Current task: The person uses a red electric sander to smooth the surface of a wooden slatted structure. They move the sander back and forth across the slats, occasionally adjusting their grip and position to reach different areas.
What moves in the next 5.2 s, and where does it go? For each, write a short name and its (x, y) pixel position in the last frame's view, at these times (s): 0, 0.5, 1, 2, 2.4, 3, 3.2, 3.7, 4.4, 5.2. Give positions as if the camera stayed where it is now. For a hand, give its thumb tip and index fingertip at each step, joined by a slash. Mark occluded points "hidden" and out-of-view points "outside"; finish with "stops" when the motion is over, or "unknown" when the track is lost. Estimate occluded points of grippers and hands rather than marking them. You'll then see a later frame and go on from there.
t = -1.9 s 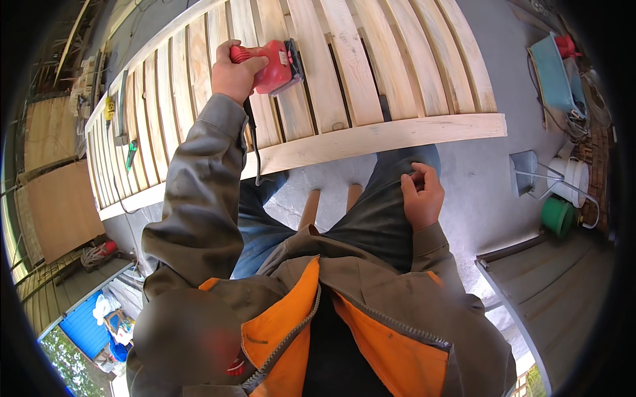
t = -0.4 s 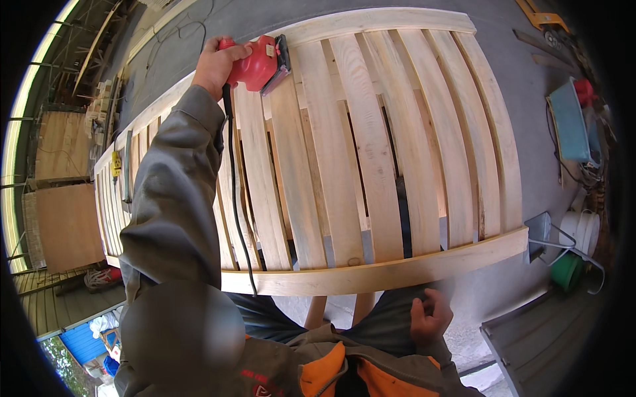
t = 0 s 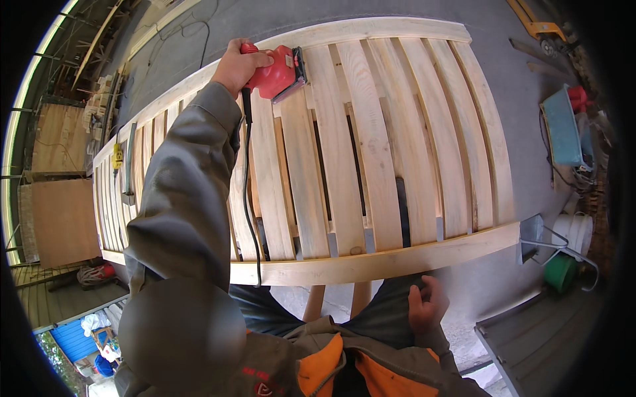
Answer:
red electric sander: (277, 72) (288, 137) (293, 197) (280, 70) (283, 134) (335, 220) (337, 223) (333, 219) (338, 224) (327, 171)
left hand: (272, 58)/(256, 46) (277, 134)/(258, 111) (281, 196)/(259, 166) (275, 56)/(254, 41) (271, 129)/(247, 103) (324, 224)/(296, 190) (325, 228)/(298, 195) (321, 225)/(293, 192) (328, 229)/(300, 195) (318, 172)/(291, 140)

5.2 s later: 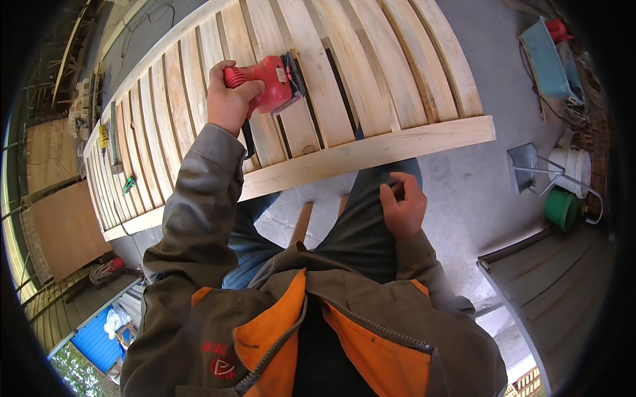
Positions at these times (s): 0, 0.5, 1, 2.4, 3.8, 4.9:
red electric sander: (270, 83) (256, 47) (248, 17) (257, 35) (284, 128) (286, 129)
left hand: (259, 83)/(236, 65) (243, 43)/(224, 30) (238, 11)/(221, 2) (245, 29)/(228, 20) (276, 131)/(251, 109) (278, 137)/(251, 113)

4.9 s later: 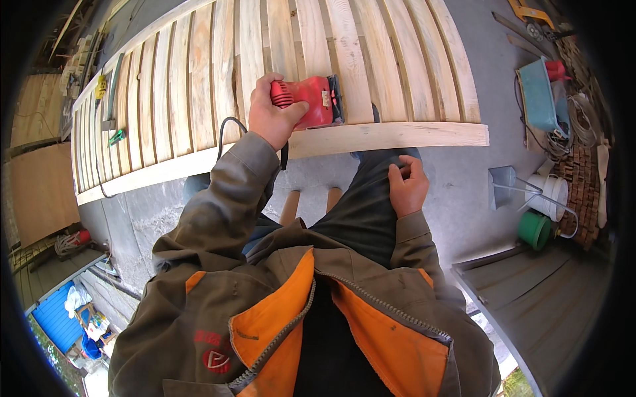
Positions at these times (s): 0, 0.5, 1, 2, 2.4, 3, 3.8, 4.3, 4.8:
red electric sander: (311, 101) (310, 96) (308, 68) (313, 105) (311, 130) (302, 127) (341, 114) (307, 104) (298, 95)
left hand: (303, 106)/(279, 80) (302, 99)/(277, 75) (301, 68)/(277, 46) (308, 121)/(273, 85) (319, 152)/(272, 115) (303, 199)/(292, 166) (300, 214)/(308, 203) (280, 202)/(285, 191) (281, 199)/(285, 190)
right hand: (391, 165)/(400, 159) (392, 167)/(400, 159) (392, 167)/(401, 159) (365, 189)/(379, 167) (296, 198)/(320, 150) (288, 197)/(345, 126) (356, 121)/(378, 95) (313, 96)/(332, 79) (307, 81)/(324, 71)

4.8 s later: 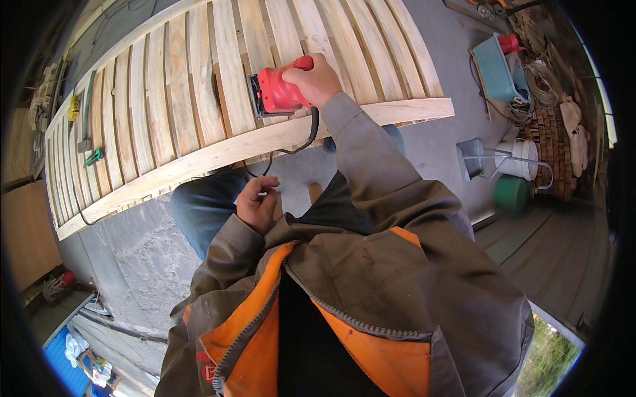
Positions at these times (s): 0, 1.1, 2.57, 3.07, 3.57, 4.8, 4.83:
red electric sander: (279, 89) (270, 56) (275, 67) (262, 6) outside (261, 5) (263, 7)
left hand: (272, 192)/(275, 182) (216, 149)/(213, 137) (207, 134)/(201, 129) (208, 139)/(202, 131) stops
right hand: (288, 75)/(300, 66) (272, 46)/(293, 33) (284, 57)/(298, 46) outside outside outside outside

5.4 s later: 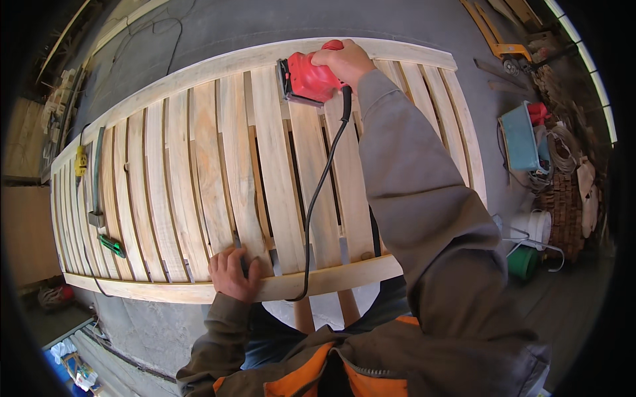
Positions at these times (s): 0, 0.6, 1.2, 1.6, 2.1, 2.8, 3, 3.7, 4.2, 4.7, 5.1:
red electric sander: (310, 75) (314, 76) (328, 180) (334, 232) (367, 224) (405, 227) (417, 224) (383, 225) (384, 228) (363, 230) (360, 225)
left hand: (251, 261)/(242, 252) (252, 259)/(243, 248) (249, 247)/(241, 238) (241, 244)/(239, 237) (242, 244)/(239, 237) (244, 244)/(239, 237) (242, 246)/(237, 239) (306, 309)/(305, 304) (306, 305)/(304, 301) (326, 307)/(325, 300) (394, 251)/(391, 216)
right hand: (314, 60)/(327, 53) (314, 60)/(324, 57) (337, 173)/(351, 149) (346, 231)/(361, 202) (376, 230)/(398, 195) (410, 234)/(438, 202) (419, 229)/(451, 200) (379, 231)/(406, 195) (379, 228)/(407, 196) (358, 227)/(377, 199) (358, 231)/(365, 206)

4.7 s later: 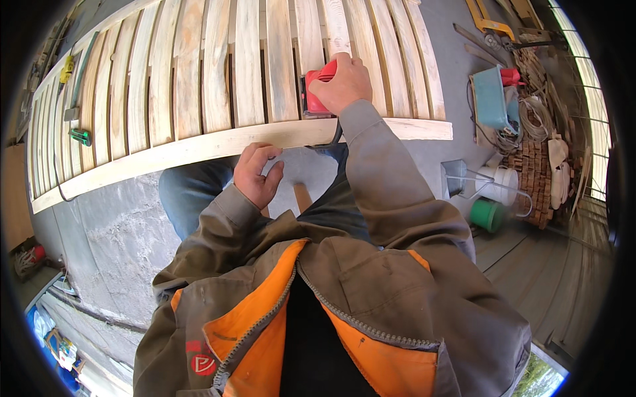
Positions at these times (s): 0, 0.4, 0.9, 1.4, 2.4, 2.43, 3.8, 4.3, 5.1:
red electric sander: (319, 89) (317, 84) (314, 77) hidden hidden hidden hidden hidden hidden
left hand: (279, 165)/(278, 151) (344, 82)/(342, 58) (345, 44)/(342, 32) (347, 75)/(345, 60) (348, 30)/(342, 16) (349, 28)/(344, 16) (346, 64)/(341, 48) (347, 66)/(341, 50) (348, 70)/(344, 52)
right hand: (315, 84)/(333, 64) (314, 91)/(323, 72) (303, 66)/(313, 43) (309, 93)/(311, 67) (307, 29)/(315, 27) (307, 27)/(315, 24) (308, 68)/(318, 57) (307, 70)/(319, 57) (306, 83)/(320, 61)

